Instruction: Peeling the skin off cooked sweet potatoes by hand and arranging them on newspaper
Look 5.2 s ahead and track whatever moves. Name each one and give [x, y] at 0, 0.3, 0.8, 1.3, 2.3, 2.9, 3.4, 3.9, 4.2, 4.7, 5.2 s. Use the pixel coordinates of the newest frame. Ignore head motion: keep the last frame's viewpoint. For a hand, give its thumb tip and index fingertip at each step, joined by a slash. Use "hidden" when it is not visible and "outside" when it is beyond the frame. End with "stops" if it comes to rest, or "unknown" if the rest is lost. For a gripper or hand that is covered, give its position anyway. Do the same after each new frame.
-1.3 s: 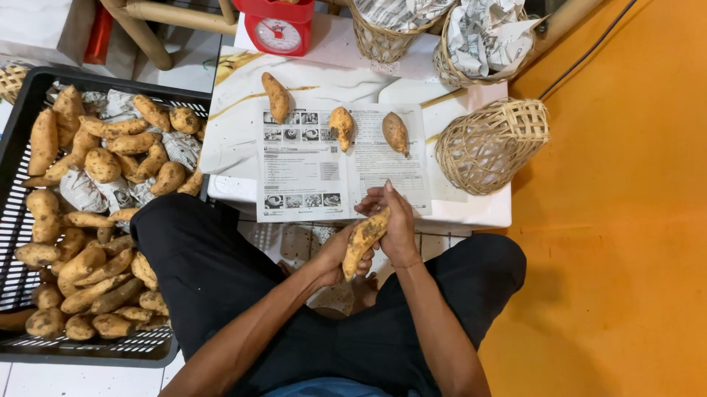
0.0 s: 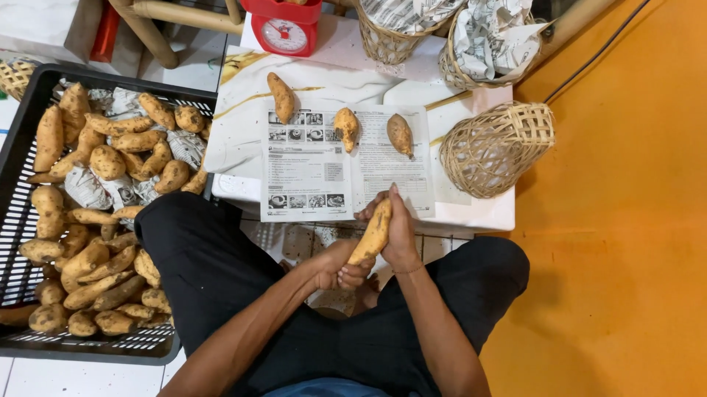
long yellow sweet potato: [373, 233] [382, 227] [345, 195] [349, 208] [320, 198] [357, 235] [367, 251] [361, 228] [328, 192] [375, 249] [369, 216]
left hand: [366, 241]/[365, 262] [370, 227]/[373, 248] [336, 201]/[348, 205] [337, 200]/[347, 194] [301, 181]/[328, 198] [353, 221]/[365, 245] [363, 241]/[366, 266] [347, 220]/[360, 244] [316, 194]/[331, 201] [368, 233]/[368, 270] [342, 212]/[351, 247]
right hand: [396, 186]/[378, 200] [412, 184]/[390, 199] [349, 205]/[354, 187] [352, 204]/[356, 179] [329, 226]/[321, 199] [377, 196]/[369, 195] [401, 197]/[401, 228] [382, 195]/[372, 188] [334, 224]/[346, 198] [387, 192]/[379, 215] [385, 194]/[385, 184]

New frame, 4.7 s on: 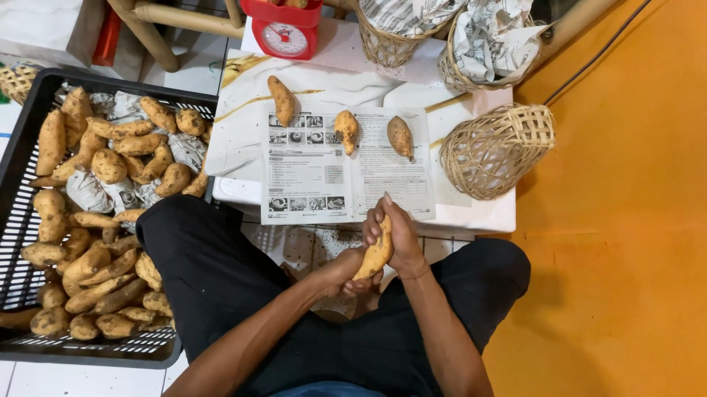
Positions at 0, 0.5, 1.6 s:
long yellow sweet potato: [377, 250] [372, 217] [376, 224]
left hand: [370, 234]/[370, 272] [344, 213]/[353, 249] [352, 226]/[348, 250]
right hand: [390, 193]/[381, 216] [388, 196]/[387, 186] [386, 195]/[376, 198]

